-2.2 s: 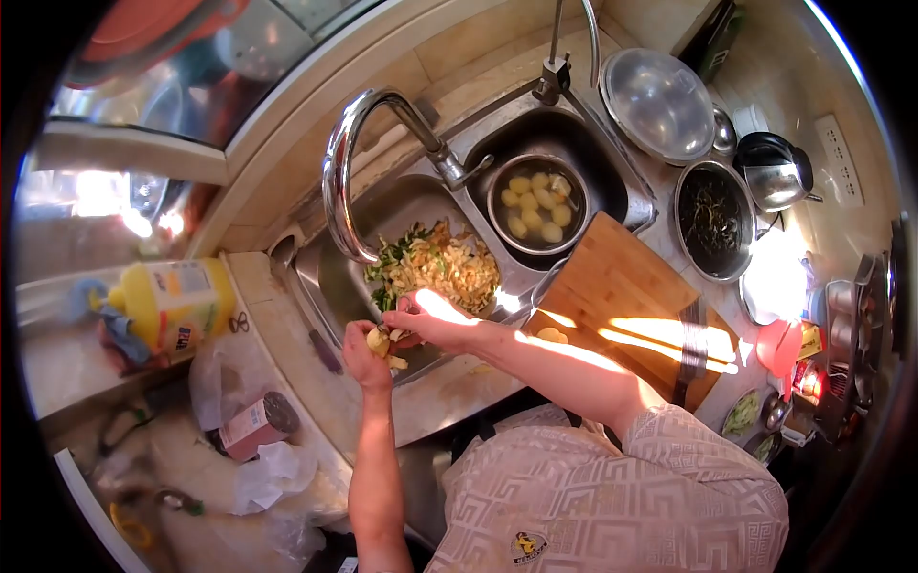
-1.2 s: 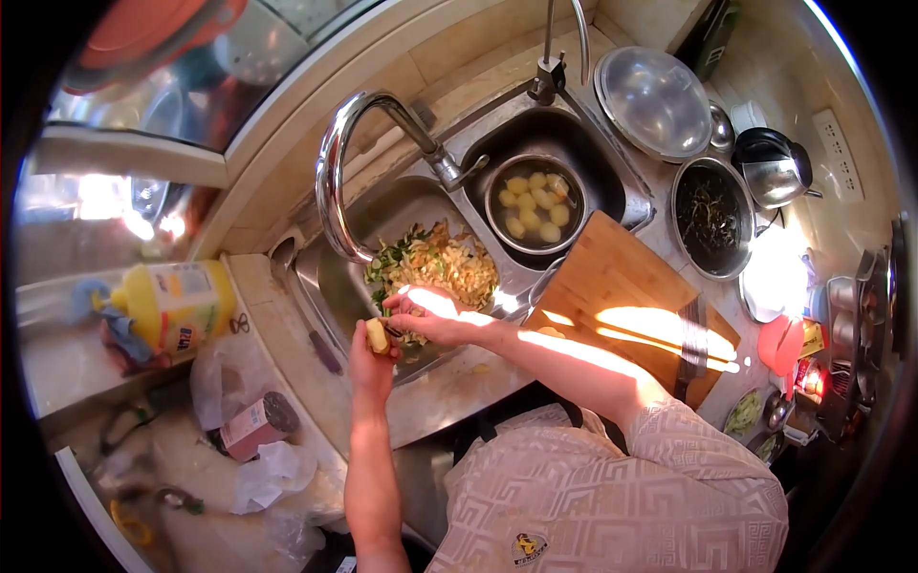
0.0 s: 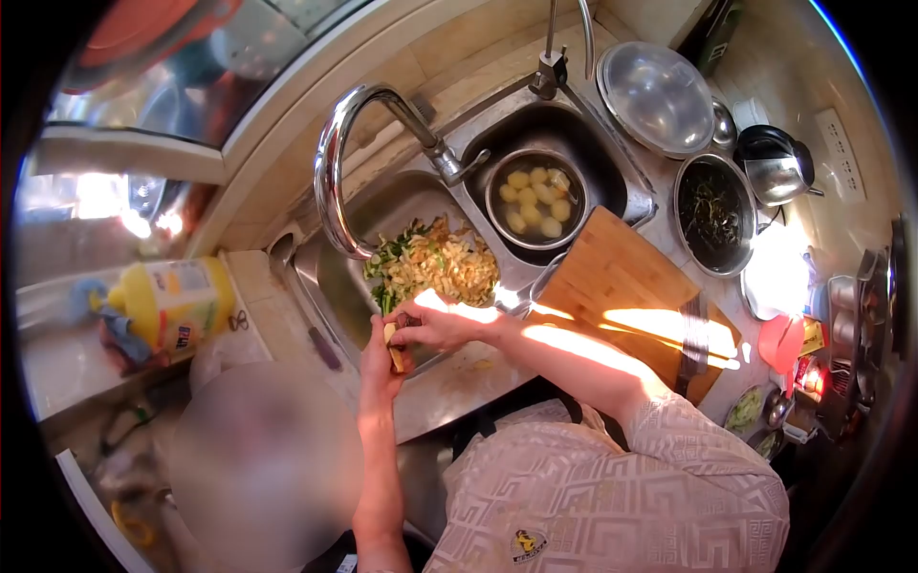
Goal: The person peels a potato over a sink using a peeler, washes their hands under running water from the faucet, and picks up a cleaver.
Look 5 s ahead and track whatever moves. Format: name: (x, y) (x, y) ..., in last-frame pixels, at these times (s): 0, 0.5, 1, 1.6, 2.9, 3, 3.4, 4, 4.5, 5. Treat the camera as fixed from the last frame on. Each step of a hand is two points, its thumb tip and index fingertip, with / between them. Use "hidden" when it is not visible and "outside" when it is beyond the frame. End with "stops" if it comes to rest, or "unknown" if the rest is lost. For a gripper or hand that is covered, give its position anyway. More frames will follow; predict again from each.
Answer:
peeled yellow potato piece: (390, 334) (383, 332) (387, 319) (384, 333) (372, 352) (372, 347) (381, 355) (381, 362) (386, 362) (386, 339)
small metal peeler: (406, 324) (408, 320) (410, 316) (403, 322) (399, 333) (400, 329) (400, 332) (399, 343) (407, 340) (451, 290)
left hand: (372, 315)/(397, 333) (371, 308)/(381, 318) (364, 315)/(391, 308) (361, 320)/(378, 322) (354, 336)/(371, 346) (350, 335)/(370, 337) (364, 343)/(386, 332) (364, 357)/(372, 348) (371, 361)/(365, 342) (367, 332)/(375, 325)
right hand: (397, 340)/(389, 327) (429, 295)/(441, 298) (400, 323)/(394, 310) (388, 330)/(398, 326) (388, 316)/(402, 323) (386, 333)/(400, 340) (390, 327)/(401, 337) (387, 347)/(407, 354) (397, 329)/(409, 341) (427, 311)/(435, 309)

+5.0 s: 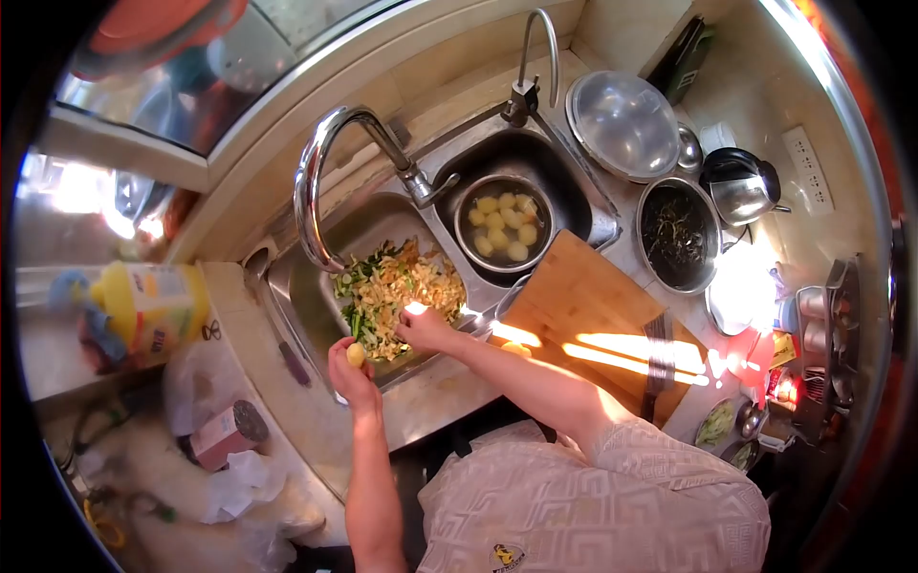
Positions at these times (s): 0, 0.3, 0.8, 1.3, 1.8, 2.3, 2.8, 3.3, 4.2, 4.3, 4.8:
peeled yellow potato piece: (354, 354) (448, 278) hidden hidden hidden hidden hidden hidden hidden hidden hidden
small metal peeler: (418, 306) (444, 277) (486, 231) (439, 158) (395, 206) (354, 257) (370, 269) (358, 280) (361, 279) (343, 285) (341, 278)
chrome faucet lever: (445, 185) (445, 185) (445, 185) (430, 181) (431, 206) stops
left hand: (337, 346)/(344, 340) (431, 259)/(439, 268) (468, 400)/(456, 402) (428, 341)/(422, 334) (385, 373)/(384, 373) (360, 262)/(373, 242) (365, 274)/(378, 270) (361, 281)/(367, 281) (392, 283)/(400, 276) (383, 269)/(385, 261) (447, 280)/(445, 276)
right hand: (395, 329)/(403, 328) (419, 338)/(427, 331) (460, 233)/(471, 243) (419, 161)/(434, 166) (372, 277)/(377, 287) (356, 248)/(356, 258) (370, 272)/(376, 262) (363, 288)/(369, 282) (364, 306)/(348, 300) (353, 291)/(348, 281) (332, 256)/(339, 275)

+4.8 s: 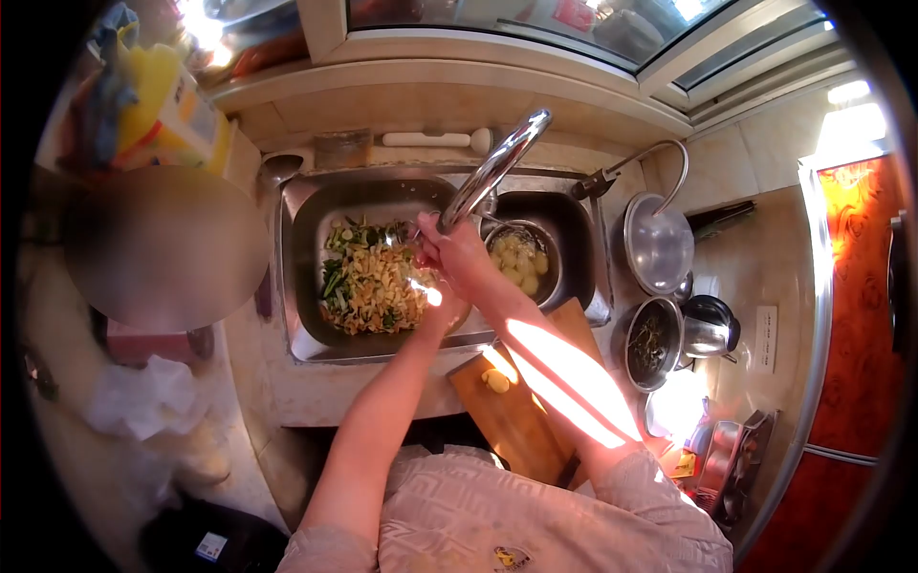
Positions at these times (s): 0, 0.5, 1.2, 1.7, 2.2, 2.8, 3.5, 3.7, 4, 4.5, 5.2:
small metal peeler: (417, 238) (402, 239) (384, 242) (424, 257) (418, 224) (402, 295) (257, 372) (213, 380) stops
left hand: (457, 289)/(452, 284) (345, 325)/(349, 319) (385, 255)/(410, 246) (409, 246)/(415, 233) (413, 222)/(438, 217) (369, 326)/(370, 325) (319, 334)/(303, 345) (369, 325)/(367, 325) (377, 289)/(377, 300) (403, 263)/(404, 274) (398, 216)/(425, 224)
right hand: (423, 212)/(416, 234) (434, 218)/(422, 228) (418, 257)/(414, 243) (431, 265)/(431, 247) (416, 232)/(416, 250) (384, 287)/(388, 295) (262, 379)/(257, 372) (221, 400)/(214, 376) (278, 356)/(272, 337) (451, 279)/(458, 272) (401, 231)/(394, 234)

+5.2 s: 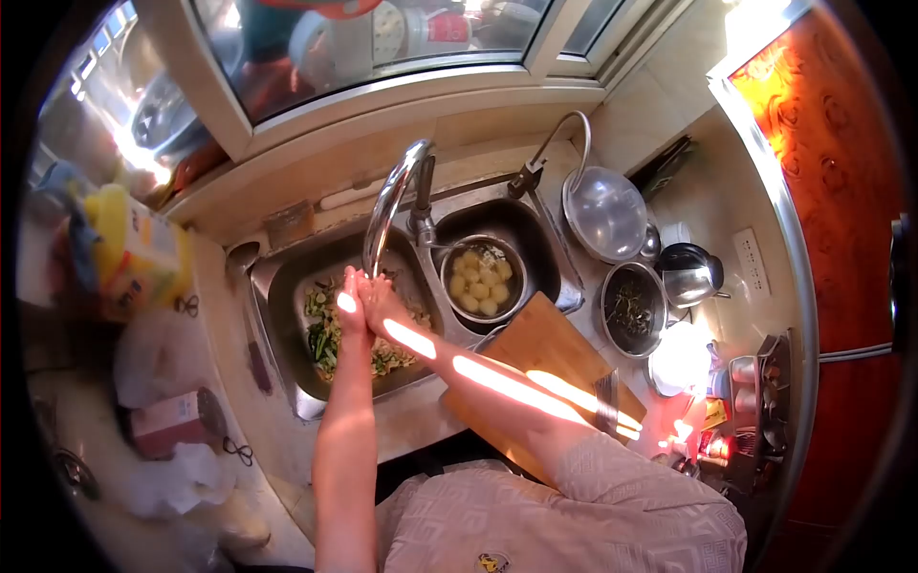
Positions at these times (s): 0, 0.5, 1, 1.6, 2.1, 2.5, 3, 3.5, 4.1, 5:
peeled yellow potato piece: hidden (379, 277) (416, 261) (461, 242) (420, 302) (387, 363) (369, 373) (352, 392) stops
steel cleaver with dark handle: (607, 400) (607, 400) (607, 400) (607, 400) (610, 401) (516, 372) (374, 422) (372, 442) (380, 442) (375, 408)
left hand: (347, 271)/(373, 271) (397, 279)/(388, 278) (380, 332)/(360, 336) (480, 241)/(463, 237) (406, 278)/(426, 293) (361, 339)/(385, 353) (344, 358)/(372, 359) (334, 375)/(353, 378) (363, 391)/(356, 381) (331, 400)/(351, 390)
right hand: (352, 284)/(350, 288) (433, 259)/(435, 264) (490, 324)/(498, 309) (594, 470)/(608, 470) (587, 474)/(599, 465) (519, 418)/(530, 416) (438, 419)/(445, 409) (434, 426)/(439, 412) (438, 425)/(442, 411) (430, 406)/(440, 395)

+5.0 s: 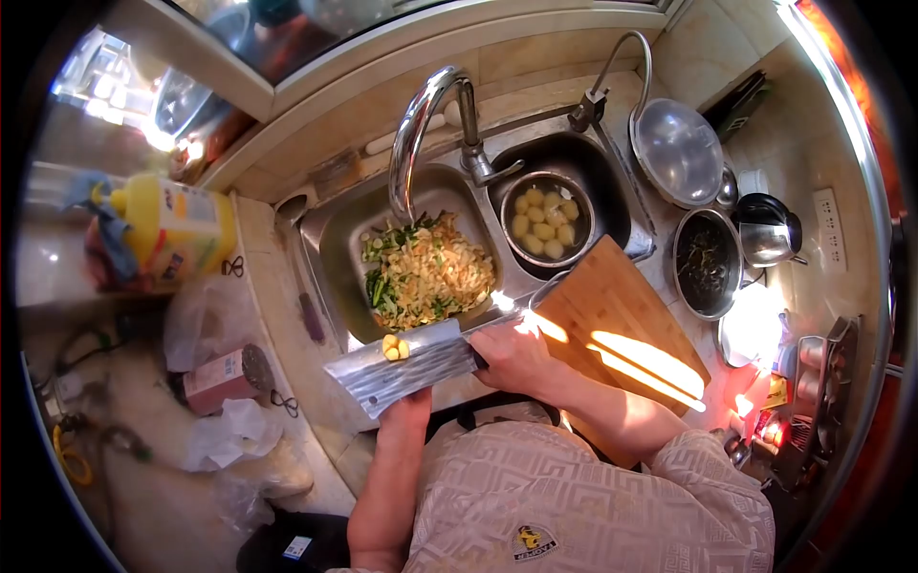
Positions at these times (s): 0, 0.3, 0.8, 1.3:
peeled yellow potato piece: (394, 348) (385, 358) (373, 356) (359, 354)
steel cleaver with dark handle: (406, 367) (406, 309) (363, 356) (339, 402)
left hand: (370, 354)/(391, 344) (371, 344)/(389, 342) (345, 338)/(358, 330) (348, 353)/(347, 339)
right hand: (476, 361)/(487, 350) (472, 351)/(480, 342) (454, 390)/(461, 379) (435, 407)/(448, 397)

